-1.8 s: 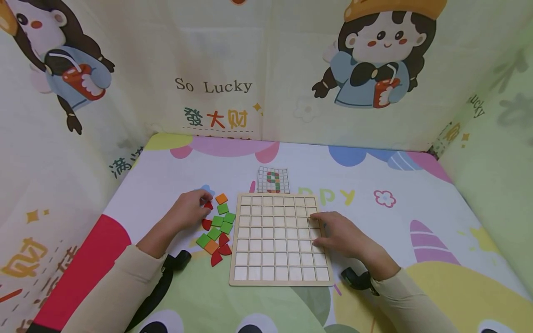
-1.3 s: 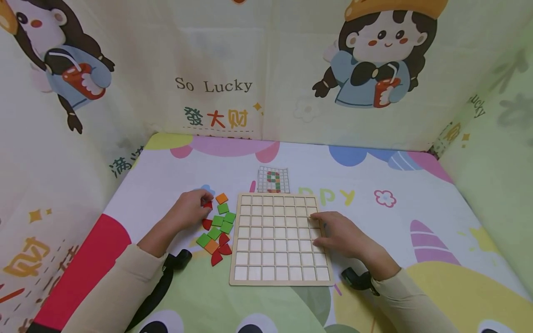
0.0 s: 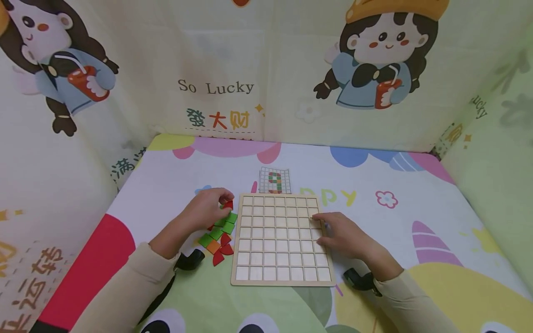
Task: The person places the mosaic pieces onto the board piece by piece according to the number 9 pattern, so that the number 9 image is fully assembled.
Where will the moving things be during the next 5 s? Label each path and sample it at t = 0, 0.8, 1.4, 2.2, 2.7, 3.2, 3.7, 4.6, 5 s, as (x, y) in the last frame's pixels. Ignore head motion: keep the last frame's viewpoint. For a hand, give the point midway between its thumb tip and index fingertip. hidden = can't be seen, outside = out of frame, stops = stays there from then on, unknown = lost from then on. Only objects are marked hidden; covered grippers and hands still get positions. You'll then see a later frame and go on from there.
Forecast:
red quarter-circle mosaic piece: (228, 205) (250, 211) (261, 209) (269, 210) stops
left hand: (229, 207) (253, 213) (264, 210) (274, 211) (274, 211) (274, 210) (274, 210) (274, 213) (269, 209)

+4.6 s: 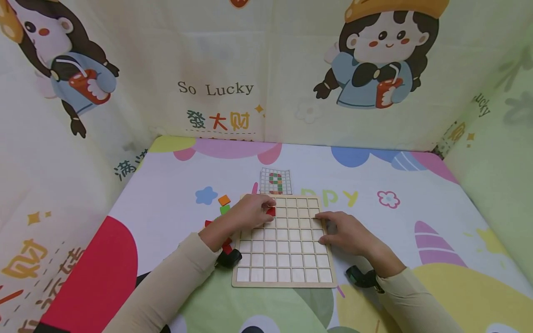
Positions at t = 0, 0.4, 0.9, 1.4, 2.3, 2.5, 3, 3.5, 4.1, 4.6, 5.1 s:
left hand: (274, 214) (269, 210) (254, 205) (234, 201) (225, 198) (224, 198) (224, 197) (221, 198) (221, 199) (222, 199) (226, 198)

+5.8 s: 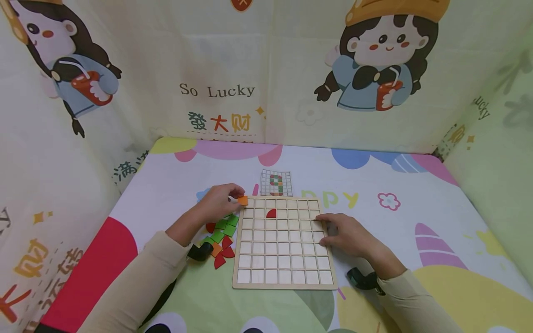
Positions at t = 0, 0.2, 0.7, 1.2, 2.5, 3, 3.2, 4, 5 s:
orange square mosaic piece: (242, 201) (247, 202) (260, 204) (269, 206) (280, 212) stops
left hand: (242, 200) (246, 201) (259, 205) (268, 207) (279, 212) stops

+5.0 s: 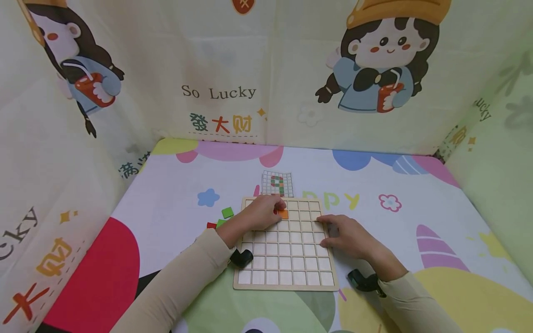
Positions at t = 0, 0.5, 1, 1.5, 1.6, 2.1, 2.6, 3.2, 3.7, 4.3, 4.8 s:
left hand: (283, 214) (279, 211) (268, 205) (252, 203) (249, 202) (234, 204) (224, 213) (217, 221) (216, 225) (213, 222) (212, 220)

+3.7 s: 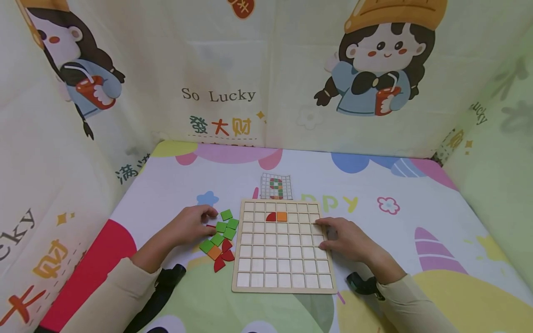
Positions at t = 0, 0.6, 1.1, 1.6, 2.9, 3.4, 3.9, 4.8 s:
red quarter-circle mosaic piece: (210, 230) (210, 224) (210, 222) (210, 221) (212, 219) (215, 217) (230, 213) (264, 213)
left hand: (215, 226) (212, 224) (211, 221) (210, 222) (210, 221) (214, 219) (229, 215) (265, 214)

